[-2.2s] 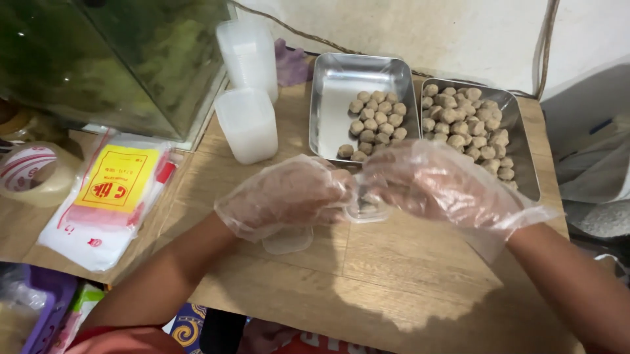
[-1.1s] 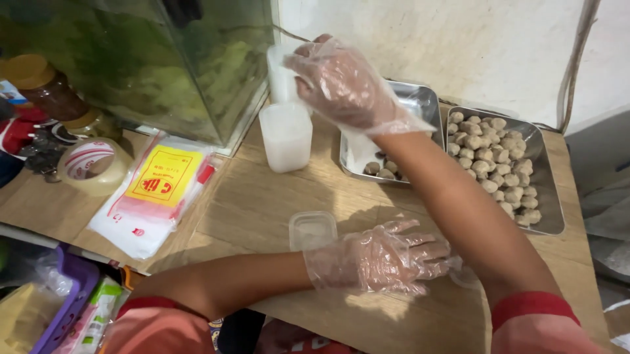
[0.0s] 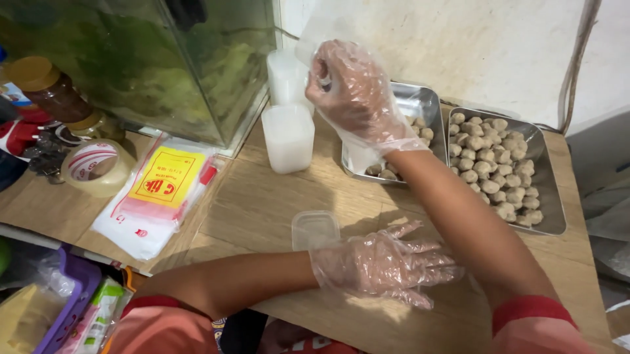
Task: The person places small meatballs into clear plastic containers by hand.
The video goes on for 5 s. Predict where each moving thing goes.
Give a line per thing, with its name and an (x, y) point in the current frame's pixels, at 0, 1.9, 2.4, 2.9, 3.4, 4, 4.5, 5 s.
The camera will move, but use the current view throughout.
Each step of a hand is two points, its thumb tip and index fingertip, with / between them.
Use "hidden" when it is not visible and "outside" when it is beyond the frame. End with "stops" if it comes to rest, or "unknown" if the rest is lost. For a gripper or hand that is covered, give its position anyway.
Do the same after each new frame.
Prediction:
clear plastic container: (323, 37) (402, 202) (408, 207) (398, 204) (394, 207) (400, 209) (402, 211) (411, 209)
small meatball: hidden hidden (395, 185) (409, 214) stops
left hand: (424, 307)/(459, 272) (351, 140)/(374, 142) (402, 201)/(396, 189) (417, 160)/(420, 171) (367, 179)/(361, 163) (367, 184)/(410, 191) (405, 158)/(403, 172) (386, 156)/(377, 149)
right hand: (319, 70)/(321, 74) (428, 208)/(405, 203) (426, 219)/(415, 211) (426, 212)/(395, 207) (422, 214)/(394, 216) (418, 212)/(394, 209) (400, 231)/(394, 214) (400, 233)/(406, 230)

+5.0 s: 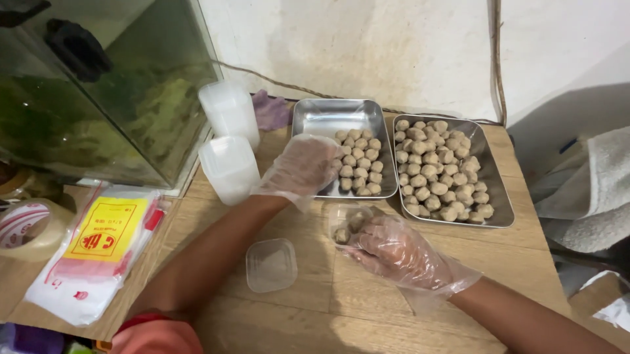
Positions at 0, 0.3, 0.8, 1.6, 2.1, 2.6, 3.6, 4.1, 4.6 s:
clear plastic lid: (271, 265) (271, 265) (271, 265) (271, 265) (271, 265) (271, 265) (271, 265) (297, 264) (343, 215)
small meatball: hidden (343, 186) (343, 220) (339, 222) (339, 222) (339, 222) hidden hidden hidden
left hand: (335, 171)/(326, 166) (342, 193)/(335, 182) (348, 188)/(339, 194) (354, 179)/(346, 177) (350, 176)/(346, 172) (341, 199)/(339, 198) (282, 254)/(294, 218) (288, 268)/(331, 241) (347, 242)/(332, 201)
right hand: (342, 251)/(350, 247) (346, 250)/(350, 246) (345, 248)/(352, 245) (345, 250)/(350, 246) (342, 252)/(350, 245) (338, 252)/(341, 238) (345, 246)/(342, 227) (352, 241)/(340, 230) (352, 262)/(343, 256)

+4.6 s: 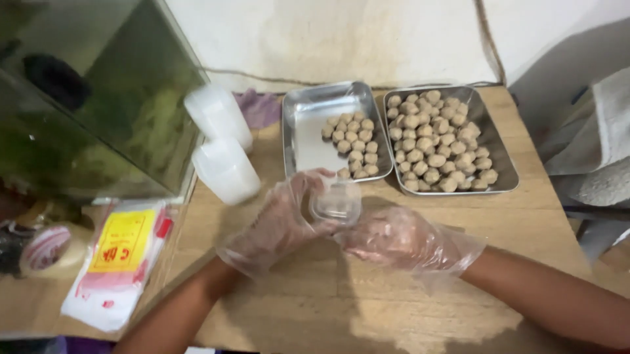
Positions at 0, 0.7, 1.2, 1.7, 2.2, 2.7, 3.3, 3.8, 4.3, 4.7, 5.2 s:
clear plastic lid: (336, 203) (335, 222) (381, 243) (411, 247) (413, 256) (464, 287) hidden hidden hidden hidden hidden
clear plastic container: (338, 207) (336, 223) (380, 246) (411, 249) (413, 257) (464, 288) hidden hidden hidden hidden hidden
clear plastic container: hidden hidden hidden hidden hidden hidden (206, 109) (197, 78) (329, 241) (343, 242) (347, 240)
left hand: (346, 228)/(326, 189) (337, 252)/(340, 207) (338, 239)/(350, 235) (389, 244)/(405, 221) (418, 276)/(430, 235) (338, 307)/(370, 277) (181, 123)/(205, 138) (184, 102)/(205, 94) (293, 263)/(299, 278) (316, 249)/(323, 265) (224, 181)/(227, 178)
right hand: (351, 247)/(342, 242) (365, 219)/(358, 204) (230, 169)/(247, 177) (229, 167)/(253, 183) (231, 178)/(225, 174) (283, 194)/(266, 173) (373, 218)/(344, 226) (389, 226)/(360, 219) (395, 224)/(367, 221) (392, 221)/(366, 212) (377, 183)/(377, 175)

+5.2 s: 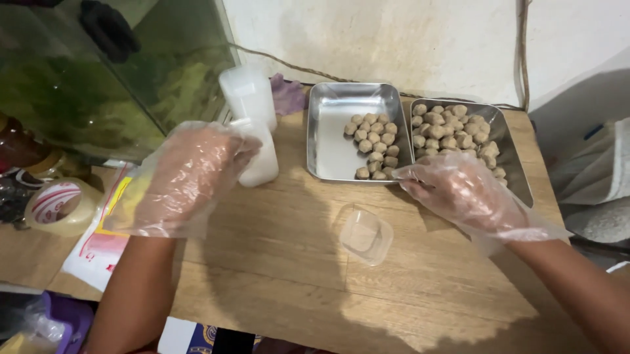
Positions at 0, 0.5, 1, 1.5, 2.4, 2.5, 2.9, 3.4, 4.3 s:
clear plastic lid: (250, 135) (251, 135) (252, 135) (252, 136) (260, 126) (266, 132) (314, 160) (330, 168) (317, 152)
small meatball: hidden hidden (367, 173) (376, 207) (361, 234) stops
small meatball: hidden hidden hidden hidden (386, 169) (388, 167) (369, 234) (372, 245) (372, 245)
left hand: (254, 159)/(255, 156) (240, 159)/(245, 158) (247, 158)/(257, 131) (262, 160)/(249, 103) (283, 154)/(263, 81) (296, 157)/(270, 85) (324, 186)/(303, 123) (331, 182)/(312, 171) (287, 153)/(314, 139)
right hand: (402, 183)/(401, 176) (383, 186)/(392, 176) (373, 181)/(363, 171) (379, 209)/(375, 204) (393, 172)/(402, 179) (393, 173)/(402, 178) (376, 239)/(363, 236) (360, 180)/(363, 179) (369, 238)/(356, 223)

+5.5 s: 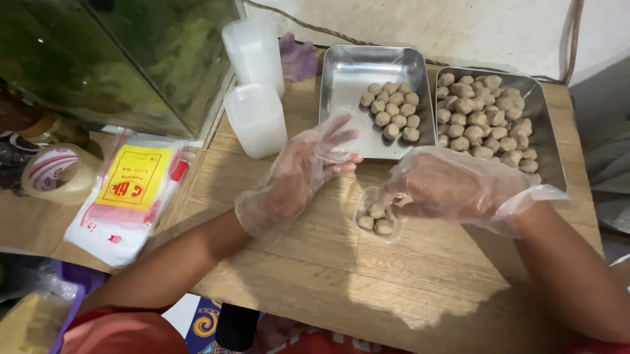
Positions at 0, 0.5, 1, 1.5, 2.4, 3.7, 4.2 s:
clear plastic container: (380, 216) (380, 216) (380, 216) (386, 221) (401, 242) (437, 261) (437, 261)
clear plastic lid: (346, 132) (355, 158) (382, 212) (387, 219) (403, 240) (437, 259) (437, 259)
clear plastic container: hidden hidden hidden hidden (244, 41) (258, 20) outside
left hand: (318, 137)/(349, 119) (341, 171)/(363, 137) (360, 239)/(390, 196) (365, 227)/(398, 210) (385, 266)/(399, 233) (244, 102)/(235, 84) (265, 111)/(250, 74)
right hand: (390, 211)/(380, 202) (390, 204)/(376, 193) (441, 191)/(421, 173) (580, 163)/(450, 143) (277, 45)/(278, 58) (276, 26)/(276, 26) (276, 21)/(277, 14)

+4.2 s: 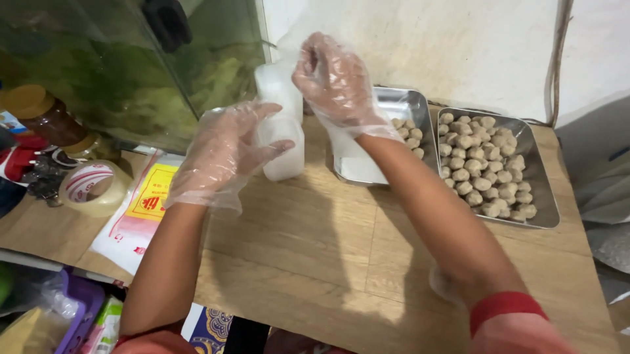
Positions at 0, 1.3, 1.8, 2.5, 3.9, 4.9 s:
clear plastic container: (298, 41) (374, 222) (380, 221) stops
clear plastic lid: (279, 131) (376, 179) (412, 176) (416, 217) (421, 241) (425, 238)
left hand: (290, 143)/(277, 112) (366, 180)/(385, 153) (416, 163)/(430, 143) (375, 143)/(366, 142) (414, 173)/(409, 169) (388, 207)/(395, 203)
right hand: (304, 70)/(306, 65) (390, 239)/(383, 216) (432, 187)/(433, 195) (424, 215)/(424, 221) (434, 240)/(430, 233) (436, 235)/(433, 232)

